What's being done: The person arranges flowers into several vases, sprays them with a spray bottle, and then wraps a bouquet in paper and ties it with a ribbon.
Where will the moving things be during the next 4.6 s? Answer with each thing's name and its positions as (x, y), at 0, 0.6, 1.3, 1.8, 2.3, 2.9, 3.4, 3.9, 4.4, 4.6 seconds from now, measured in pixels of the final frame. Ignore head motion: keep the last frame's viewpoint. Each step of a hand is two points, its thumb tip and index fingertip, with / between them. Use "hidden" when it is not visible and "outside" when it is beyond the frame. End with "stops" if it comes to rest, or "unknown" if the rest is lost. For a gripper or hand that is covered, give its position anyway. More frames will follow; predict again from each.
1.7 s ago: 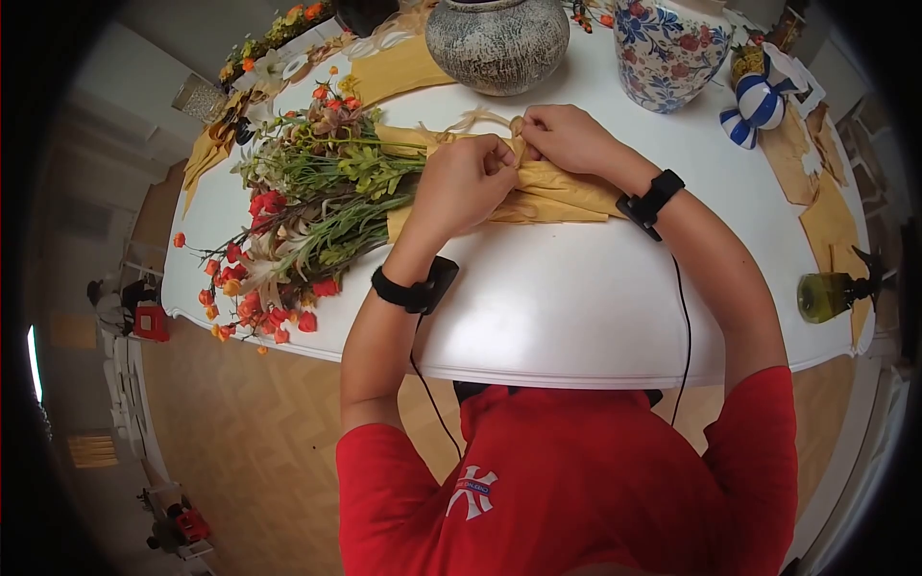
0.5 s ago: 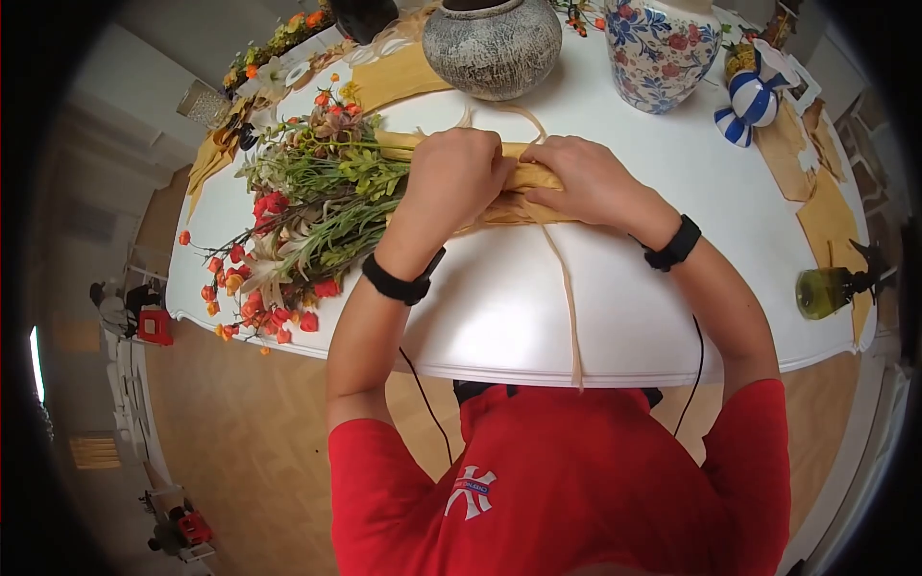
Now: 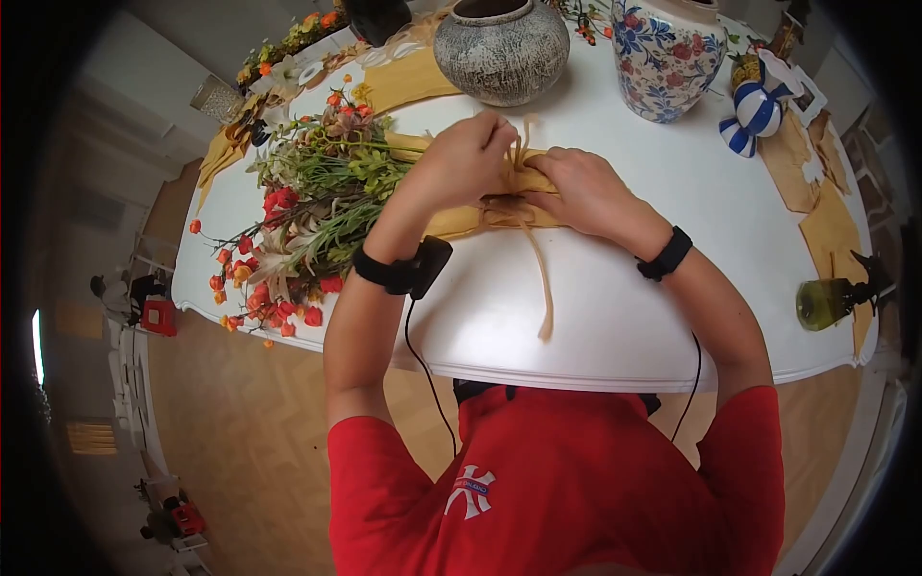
green leafy flower bunch: (363, 170) (363, 170) (363, 170) (363, 170) (335, 155) (322, 166) (324, 165) (323, 144) (346, 151) (350, 157)
yellow wrapping paper: (526, 173) (526, 173) (526, 173) (526, 173) (467, 151) (473, 161) (519, 176) (612, 154) (747, 187) (751, 212)
tan ribbon: (521, 180) (370, 92) (382, 63) (384, 58) (395, 81) stops

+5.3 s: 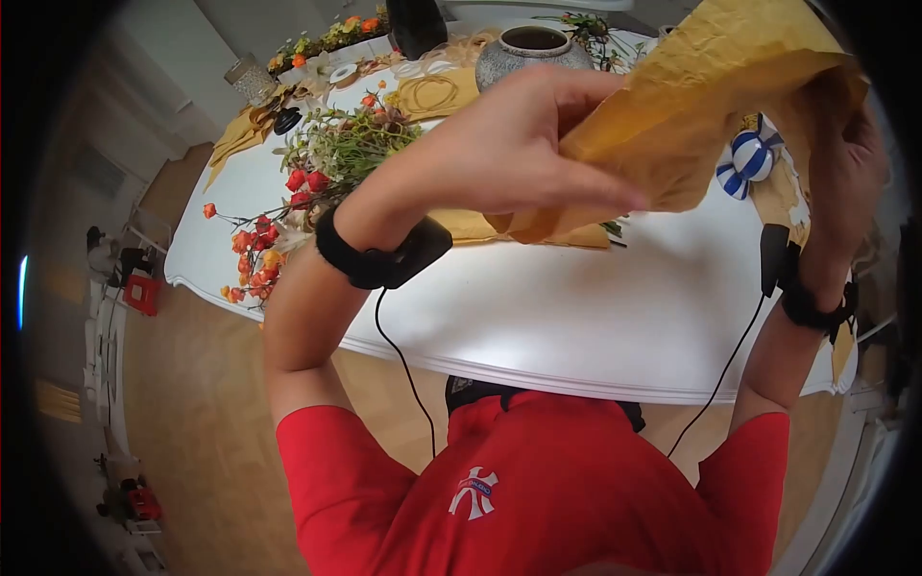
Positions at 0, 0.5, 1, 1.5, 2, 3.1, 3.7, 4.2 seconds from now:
green leafy flower bunch: (367, 148) (367, 148) (367, 148) (367, 148) (444, 104) (403, 136) (399, 170) (436, 168)
yellow wrapping paper: (677, 115) (373, 29) (431, 6) (456, 66) (464, 65) stops
left hand: (633, 209)/(649, 114) outside outside (434, 98)/(443, 76) (478, 184)/(495, 159) (487, 163)/(494, 143) (481, 217)/(492, 198) (464, 142)/(469, 132)
right hand: (815, 82)/(811, 55) (694, 89)/(745, 40) (640, 109)/(658, 61) (608, 133)/(603, 99) (580, 168)/(573, 147) (520, 244)/(507, 216) (519, 237)/(510, 220) (519, 195)/(508, 168)

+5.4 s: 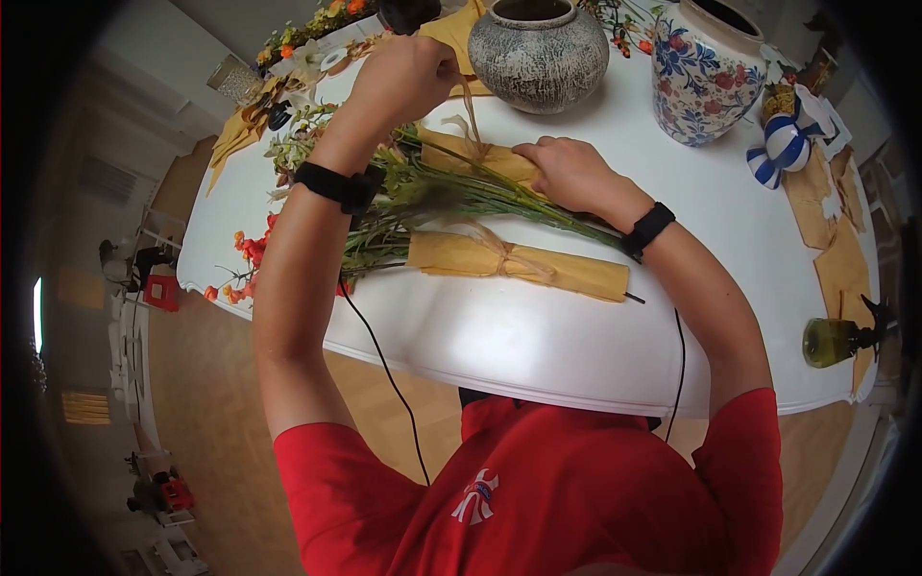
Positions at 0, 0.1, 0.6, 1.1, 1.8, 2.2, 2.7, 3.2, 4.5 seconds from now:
pale and orange flower bunch: (389, 137) (389, 137) (389, 137) (389, 137) (389, 137) (389, 137) (369, 123) (352, 122) (350, 129)
tan ribbon: (471, 122) (470, 125) (480, 128) (504, 117) (491, 136) (516, 136) (513, 170) (485, 128) (451, 138)
left hand: (448, 75)/(444, 73) (453, 81)/(449, 79) (487, 68)/(473, 62) (463, 113)/(460, 97) (493, 176)/(472, 169) (469, 114)/(455, 151) (483, 149)/(460, 139) (478, 92)/(471, 119) (413, 138)/(414, 134)
right hand: (538, 185)/(520, 151) (538, 185)/(521, 150) (506, 165)/(492, 146) (486, 151)/(495, 149) (497, 121)/(499, 124) (531, 124)/(561, 144) (520, 187)/(522, 159) (524, 189)/(516, 155) (511, 167)/(521, 162)

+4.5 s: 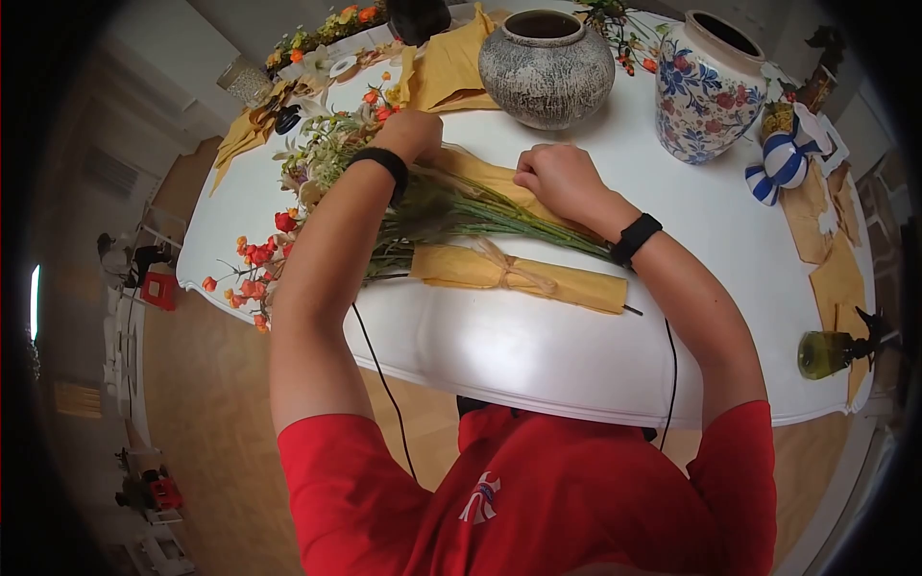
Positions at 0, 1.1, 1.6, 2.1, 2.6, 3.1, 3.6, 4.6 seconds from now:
pale and orange flower bunch: (360, 137) (358, 136) (359, 137) (358, 139) (381, 143) stops
yellow wrapping paper: (500, 181) (510, 189) (517, 188) (639, 187) (678, 152) (604, 119) (599, 114) (566, 145)
tan ribbon: (458, 150) (502, 163) (561, 165) (500, 163) (489, 92) (366, 59) (417, 44) hidden
left hand: (422, 148)/(422, 144) (415, 147)/(414, 140) (412, 146)/(412, 139) (413, 157)/(412, 143) (426, 37)/(409, 54) outside outside/(418, 4) (530, 168)/(540, 114)
right hand: (518, 181)/(527, 176) (557, 188)/(579, 170) (586, 207)/(593, 176) (731, 167)/(727, 144) (805, 189)/(803, 161) (729, 126)/(725, 105) (724, 132)/(717, 115) (671, 175)/(670, 111)

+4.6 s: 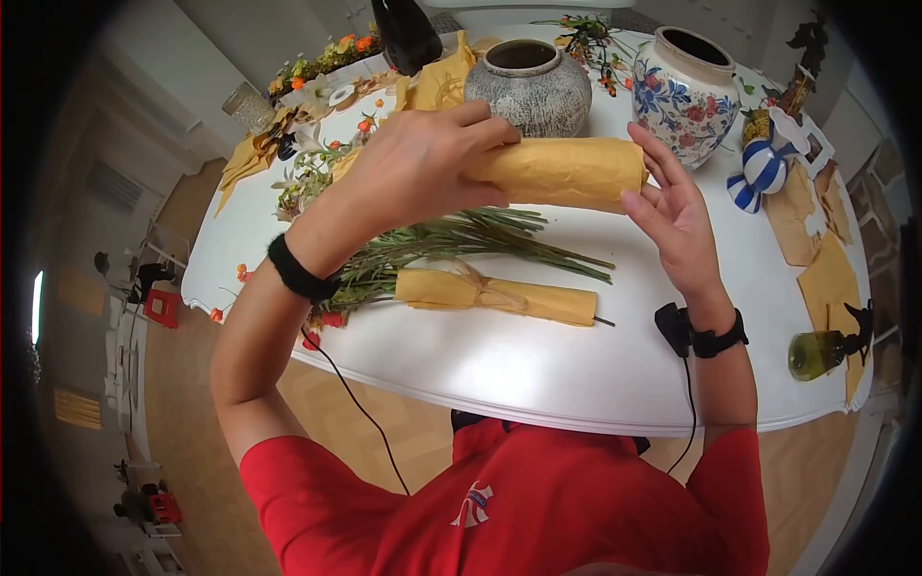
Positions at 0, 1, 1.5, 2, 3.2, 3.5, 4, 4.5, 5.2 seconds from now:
yellow wrapping paper: (526, 171) (358, 33) (425, 76) (416, 92) stops
tan ribbon: (483, 288) (483, 288) (483, 288) (483, 288) (465, 265) (457, 260) (477, 253) (494, 287) (496, 324)
left hand: (498, 194)/(505, 145) (345, 3)/outside (433, 113)/(424, 94) (446, 164)/(447, 151) (422, 238)/(415, 235) (391, 205)/(383, 206) (475, 294)/(461, 288) (468, 378)/(474, 372) (438, 300)/(450, 282)
right hand: (627, 191)/(629, 130) (639, 182)/(623, 144) (620, 197)/(608, 159) (561, 270)/(544, 240) (484, 302)/(478, 283) (490, 291)/(482, 282) (482, 255)/(488, 252) (543, 197)/(550, 172) (481, 298)/(482, 291)

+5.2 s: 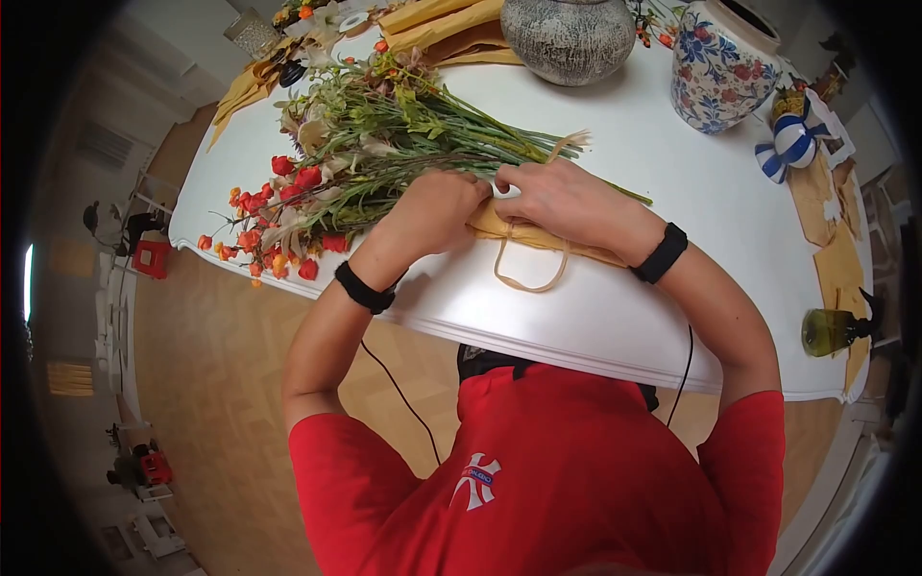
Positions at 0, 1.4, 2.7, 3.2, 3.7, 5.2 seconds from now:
red flower bunch: (310, 212) (310, 220) (320, 211) (343, 203) stops
yellow wrapping paper: (526, 230) (544, 220) (724, 224) (770, 189) (774, 159) (524, 121)
tan ribbon: (526, 252) (640, 217) (771, 284) (788, 279) (782, 312) (676, 214)
left hand: (464, 221)/(478, 203) (477, 206)/(475, 198) (421, 216)/(454, 177) (642, 216)/(687, 150) (683, 131)/(723, 75) (405, 64)/(412, 46)
right hand: (518, 218)/(518, 210) (628, 243)/(636, 224) (835, 222)/(833, 200) (881, 214)/(879, 186) (885, 228)/(882, 198) (651, 111)/(628, 113)

